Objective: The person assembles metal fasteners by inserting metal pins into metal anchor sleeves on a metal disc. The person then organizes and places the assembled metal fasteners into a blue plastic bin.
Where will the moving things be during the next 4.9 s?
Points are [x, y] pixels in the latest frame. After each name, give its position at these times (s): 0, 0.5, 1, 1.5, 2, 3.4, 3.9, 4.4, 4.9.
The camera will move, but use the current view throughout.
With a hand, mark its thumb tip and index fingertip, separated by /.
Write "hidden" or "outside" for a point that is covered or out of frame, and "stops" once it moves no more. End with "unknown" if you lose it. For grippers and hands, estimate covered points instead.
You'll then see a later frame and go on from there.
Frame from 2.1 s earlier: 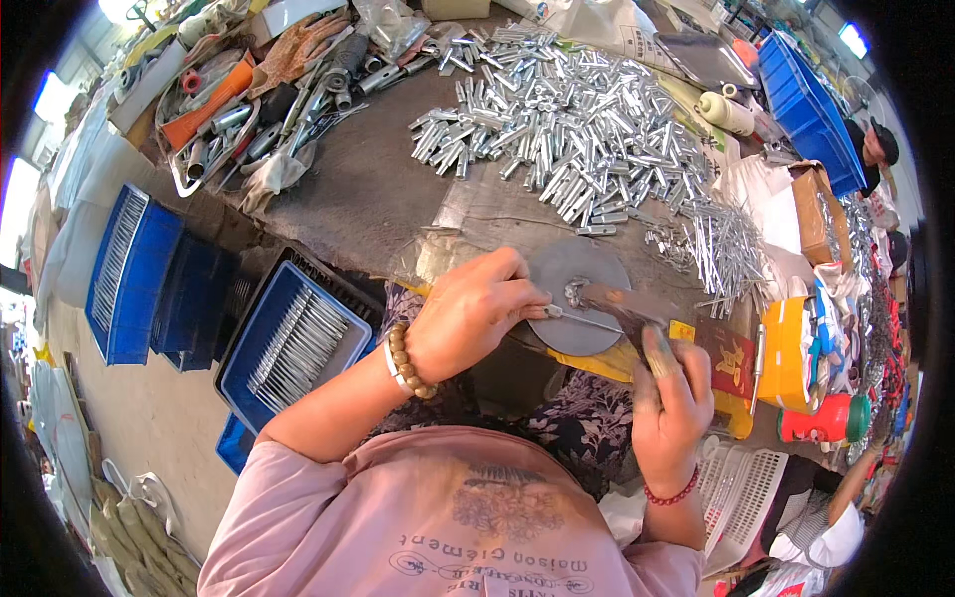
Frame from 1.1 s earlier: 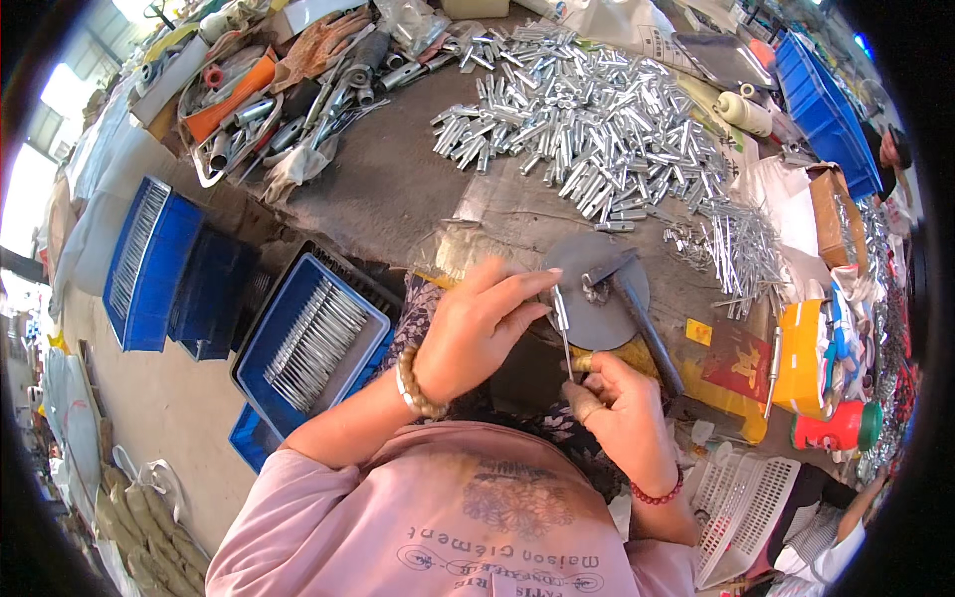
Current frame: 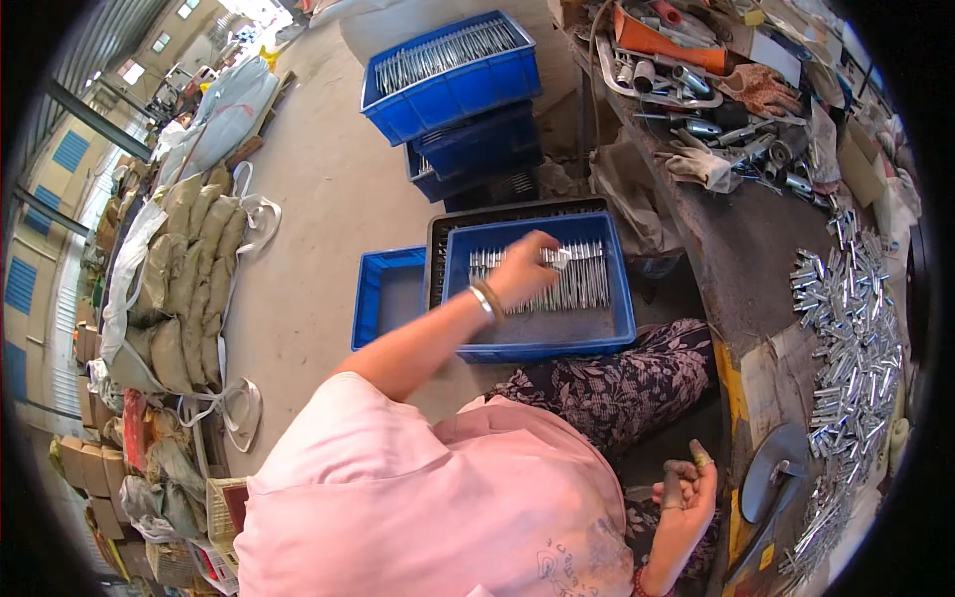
assembled metal sleeve and pin: [558, 261] [476, 277] [469, 275] hidden hidden hidden hidden hidden hidden
silver metal sleeve: hidden hidden hidden hidden [803, 285] [748, 461] stops
left hand: [558, 275]/[555, 246] [472, 261]/[466, 260] [459, 241]/[456, 237] [716, 264]/[717, 252] [786, 314]/[800, 289] [740, 457]/[752, 449] unknown
right hand: [674, 471]/[696, 443] [668, 470]/[681, 449] [662, 472]/[671, 453] [656, 478]/[667, 452] [688, 537]/[712, 516] [744, 501]/[752, 495] [746, 497]/[753, 487] [798, 513]/[806, 508] [781, 504]/[791, 497]

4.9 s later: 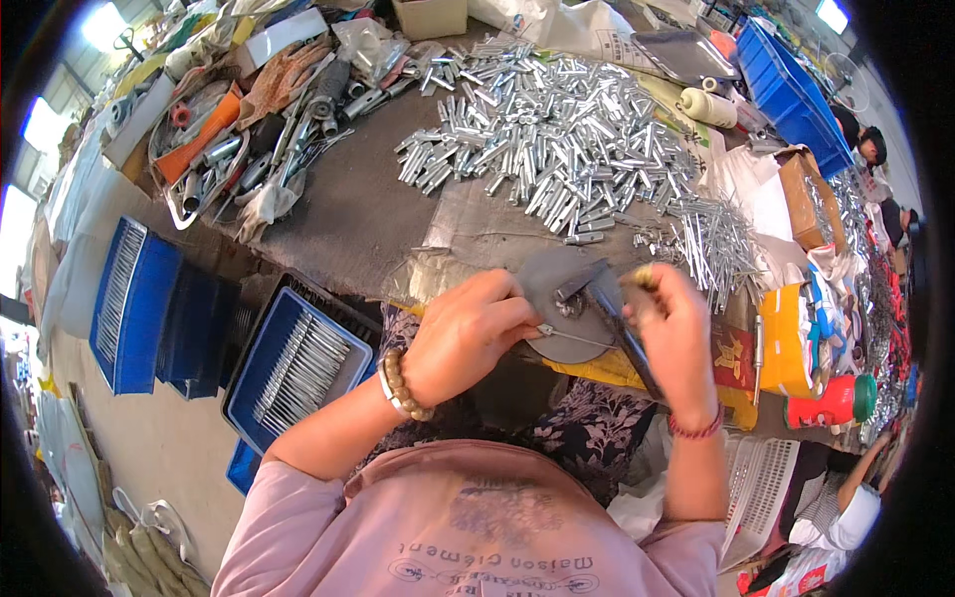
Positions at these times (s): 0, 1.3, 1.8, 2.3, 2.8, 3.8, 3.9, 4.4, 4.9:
hammer with dark handle: [613, 319] [607, 311] [593, 328] [610, 288] stops
silver metal sleeve: [542, 328] [544, 326] [548, 325] [553, 317] [549, 318] [515, 319] [511, 316] [330, 345] [264, 414]
thin metal pin: [579, 339] [580, 340] [574, 332] [578, 325] [564, 347] [525, 362] [524, 371] [359, 384] [287, 432]
left hand: [527, 335]/[531, 321] [529, 335]/[533, 319] [531, 333]/[536, 317] [542, 317]/[541, 304] [538, 316]/[545, 300] [514, 340]/[487, 287] [520, 344]/[483, 287] [342, 357]/[318, 339] [258, 419]/[249, 409]
right hand: [628, 299]/[628, 286] [632, 350]/[632, 309] [618, 383]/[607, 342] [609, 336]/[612, 326] [574, 376]/[575, 359] [531, 393]/[518, 381] [532, 394]/[518, 378] [662, 296]/[667, 284] [654, 304]/[675, 281]

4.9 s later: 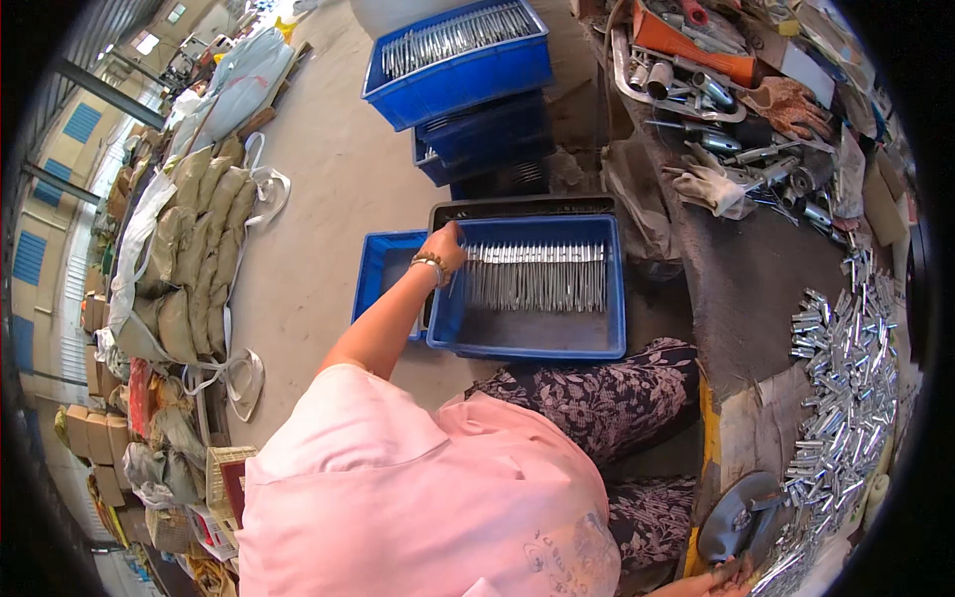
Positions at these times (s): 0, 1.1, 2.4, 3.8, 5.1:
silver metal sleeve: hidden hidden hidden [723, 492] [760, 452]
left hand: [456, 250]/[457, 234] [461, 224]/[458, 224] [775, 351]/[782, 335] [714, 490]/[729, 485] [753, 450]/[762, 441]
right hand: [744, 563]/[759, 565] [745, 562]/[753, 557] [713, 567]/[731, 559] [737, 596]/[749, 594] [615, 526]/[622, 520]

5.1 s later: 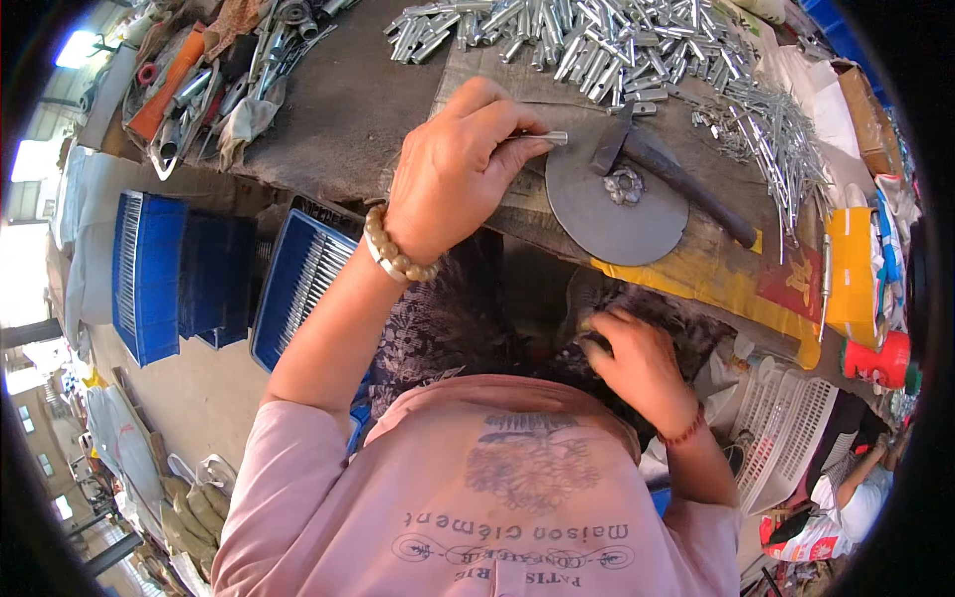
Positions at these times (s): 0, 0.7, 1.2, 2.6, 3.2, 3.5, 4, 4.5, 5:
silver metal sleeve: [546, 137] [535, 154] [538, 167] [582, 213] [586, 211] [588, 216] stops
thin metal pin: hidden hidden hidden [644, 232] [620, 222] [619, 222] [635, 233] stops
left hand: [539, 147]/[531, 131] [509, 172]/[522, 133] [507, 188]/[514, 146] [568, 221]/[567, 203] [573, 222]/[575, 200] [573, 224]/[574, 202] [567, 231]/[571, 208] [573, 228]/[575, 209] [575, 230]/[579, 207]
right hand: [593, 340]/[590, 328] [607, 366]/[613, 349] [571, 332]/[575, 317] [679, 264]/[677, 251] [659, 250]/[655, 234] [657, 248]/[652, 231] [727, 166]/[727, 153] [703, 139]/[706, 132] [705, 138]/[706, 126]

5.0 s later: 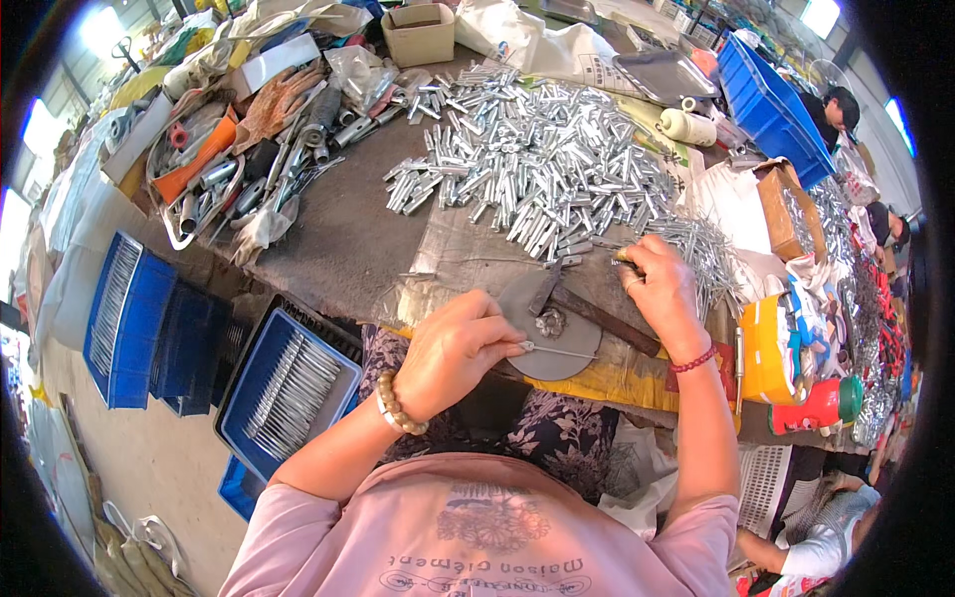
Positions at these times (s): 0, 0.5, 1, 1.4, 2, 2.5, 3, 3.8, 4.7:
hammer with dark handle: [594, 312] [594, 312] [594, 312] [594, 312] [577, 304] [568, 350] [582, 344] [579, 321] [579, 321]
silver metal sleeve: [524, 345] [525, 346] [526, 344] [527, 344] [528, 342] [518, 340] [522, 342] [521, 341] [346, 348]
thin metal pin: [564, 352] [565, 353] [563, 351] [564, 351] [565, 350] [552, 347] [557, 349] [541, 376] hidden
left hand: [514, 353]/[516, 336] [514, 353]/[518, 338] [513, 350]/[516, 335] [514, 351]/[515, 337] [513, 350]/[519, 336] [511, 350]/[514, 335] [507, 349]/[510, 332] [508, 351]/[517, 325] [357, 365]/[336, 339]
right hand: [624, 271]/[625, 261] [625, 278]/[626, 270] [590, 322]/[589, 311] [554, 349]/[551, 339] [602, 327]/[594, 291] [611, 388]/[597, 350] [610, 382]/[601, 345] [558, 408]/[567, 388] [582, 341]/[581, 309]

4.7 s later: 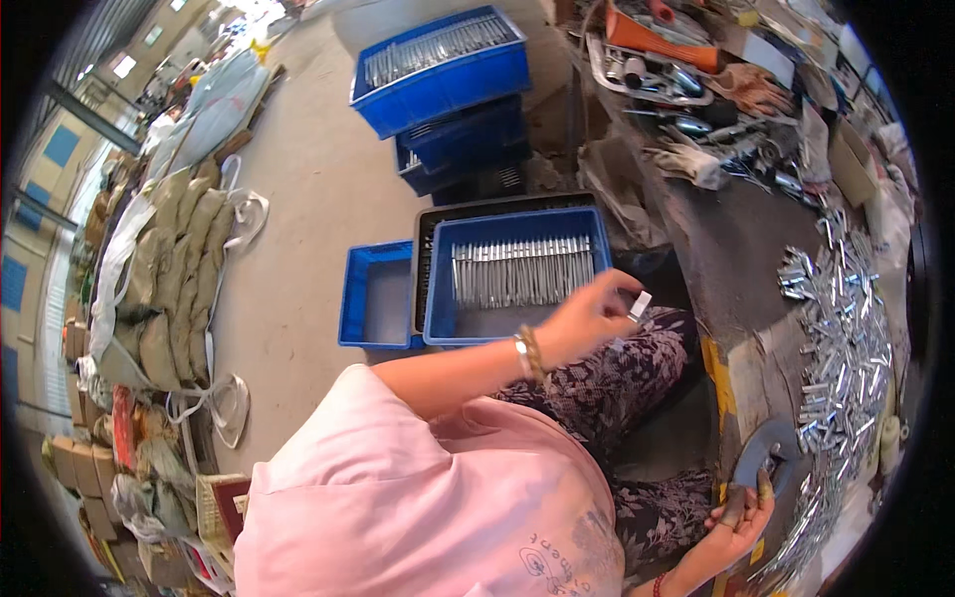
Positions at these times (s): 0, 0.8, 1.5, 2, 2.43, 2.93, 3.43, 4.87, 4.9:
silver metal sleeve: [639, 306] [460, 255] hidden hidden hidden hidden hidden hidden hidden
silver metal sleeve: hidden hidden hidden hidden [793, 319] [749, 448] [739, 449] stops
thin metal pin: hidden hidden hidden hidden [780, 547] [784, 538] [742, 473] [740, 483] [740, 484]
left hand: [634, 328]/[636, 290] [453, 250]/[452, 247] [651, 197]/[651, 185] [780, 282]/[790, 277] [783, 320]/[792, 300] [740, 451]/[752, 441] [732, 446]/[744, 438] stops
right hand: [746, 493]/[767, 475] [749, 499]/[764, 479] [727, 492]/[740, 477] [717, 529]/[727, 516] [761, 559]/[777, 556] [766, 531]/[777, 532] [736, 498]/[744, 497] [796, 493]/[802, 484] [796, 492]/[802, 484]

